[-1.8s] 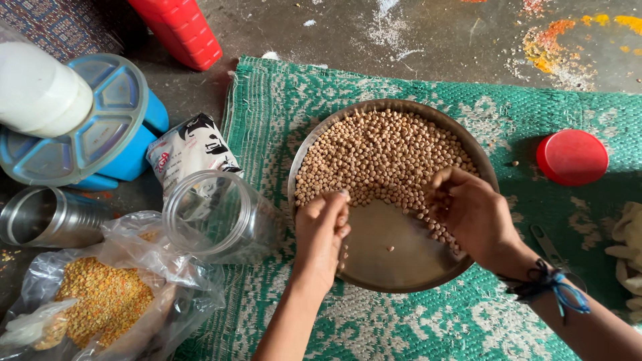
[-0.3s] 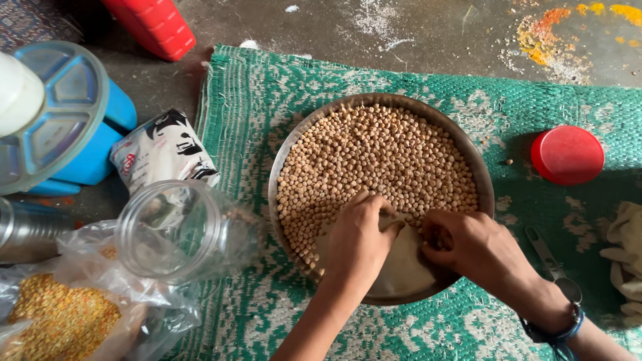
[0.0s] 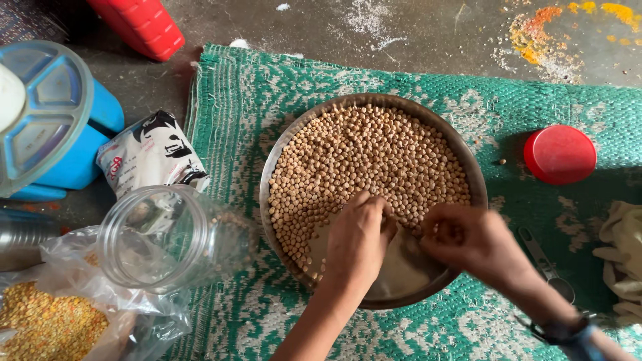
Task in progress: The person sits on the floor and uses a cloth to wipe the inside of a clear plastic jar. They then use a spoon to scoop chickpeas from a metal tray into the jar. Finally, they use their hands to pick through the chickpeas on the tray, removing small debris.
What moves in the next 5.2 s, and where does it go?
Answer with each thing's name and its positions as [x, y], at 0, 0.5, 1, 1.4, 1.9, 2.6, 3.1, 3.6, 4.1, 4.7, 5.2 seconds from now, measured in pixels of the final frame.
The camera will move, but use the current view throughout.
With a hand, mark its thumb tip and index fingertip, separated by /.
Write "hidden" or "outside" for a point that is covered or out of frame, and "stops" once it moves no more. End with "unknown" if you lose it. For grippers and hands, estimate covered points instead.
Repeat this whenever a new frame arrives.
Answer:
handful of chickpeas: [446, 233] [439, 228] [429, 230] [440, 221] [428, 225] [425, 222] [447, 221] [366, 255] [353, 265] hidden hidden
left hand: [393, 222]/[386, 215] [399, 233]/[393, 224] [400, 230]/[392, 223] [402, 241]/[393, 230] [407, 242]/[396, 232] [402, 234]/[394, 212] [359, 222]/[362, 229] [319, 266]/[306, 254] [318, 253]/[316, 253] [312, 264]/[306, 260] [310, 264]/[303, 253]
right hand: [425, 244]/[429, 231] [423, 238]/[427, 217] [415, 240]/[421, 216] [420, 232]/[427, 214] [419, 234]/[421, 217] [418, 233]/[411, 209] [432, 205]/[430, 217] [349, 274]/[349, 260] [339, 275]/[347, 260] [353, 280]/[365, 266] [372, 248]/[378, 250]

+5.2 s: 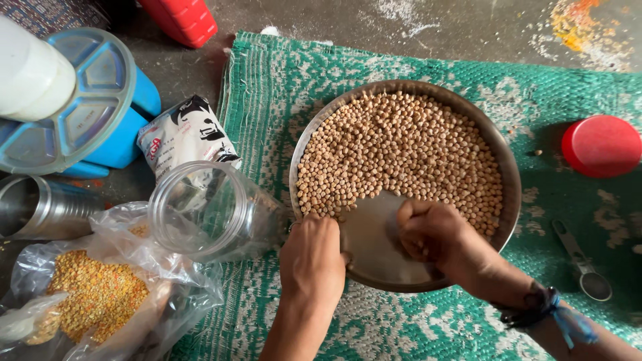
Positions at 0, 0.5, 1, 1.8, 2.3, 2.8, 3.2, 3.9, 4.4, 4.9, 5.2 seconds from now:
handful of chickpeas: hidden [396, 246] [409, 233] [430, 213] [446, 211] [437, 215] [431, 218] hidden hidden [239, 225] [239, 225]
left hand: [338, 251]/[331, 240] [350, 223]/[346, 228] [347, 238]/[341, 239] [334, 233]/[330, 243] [337, 206]/[352, 214] [350, 241]/[336, 239] [364, 232]/[357, 234] [265, 208]/[271, 214] [166, 185]/[188, 185] [305, 221]/[275, 185] [325, 243]/[302, 204]
right hand: [403, 235]/[408, 238] [374, 263]/[373, 252] [346, 264]/[358, 258] [434, 190]/[430, 202] [451, 191]/[446, 200] [436, 191]/[437, 200] [440, 190]/[430, 197] [464, 209]/[442, 207] [462, 201]/[449, 202] [508, 196]/[525, 157] [521, 191]/[527, 160]

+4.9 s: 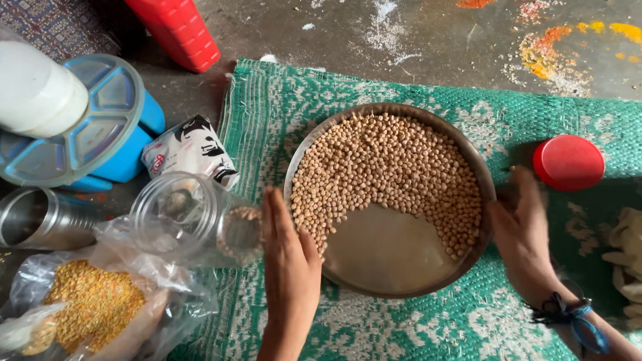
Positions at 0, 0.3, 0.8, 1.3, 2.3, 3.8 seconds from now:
round steel tray of chickpeas: [389, 200] [396, 200] [413, 208] [405, 208] [406, 254] [399, 213]
left hand: [302, 227]/[274, 193] [320, 249]/[299, 212] [319, 249]/[296, 216] [318, 250]/[293, 214] [311, 292]/[285, 256] [373, 252]/[375, 233]
right hand: [490, 205]/[504, 169] [504, 201]/[508, 173] [504, 206]/[503, 186] [508, 216]/[510, 200] [511, 255]/[507, 241] [422, 244]/[417, 225]

